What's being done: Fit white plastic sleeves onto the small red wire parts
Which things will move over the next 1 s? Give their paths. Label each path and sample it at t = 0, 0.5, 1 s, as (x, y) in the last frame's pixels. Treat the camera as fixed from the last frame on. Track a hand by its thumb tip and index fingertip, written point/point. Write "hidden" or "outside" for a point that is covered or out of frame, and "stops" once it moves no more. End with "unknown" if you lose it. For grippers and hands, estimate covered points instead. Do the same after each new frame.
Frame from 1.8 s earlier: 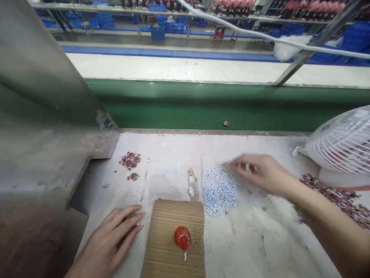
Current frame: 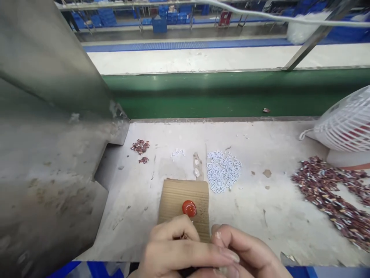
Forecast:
small red part: (185, 237) (164, 225) (152, 217)
left hand: outside/(231, 255) outside/(199, 266) (156, 219)/(162, 212)

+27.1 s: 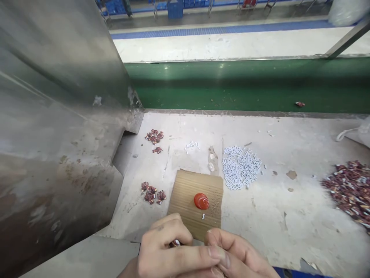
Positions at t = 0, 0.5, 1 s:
white plastic sleeve: hidden (209, 264) (213, 236)
left hand: (215, 271)/(217, 254) outside/(214, 262) (185, 247)/(188, 224)

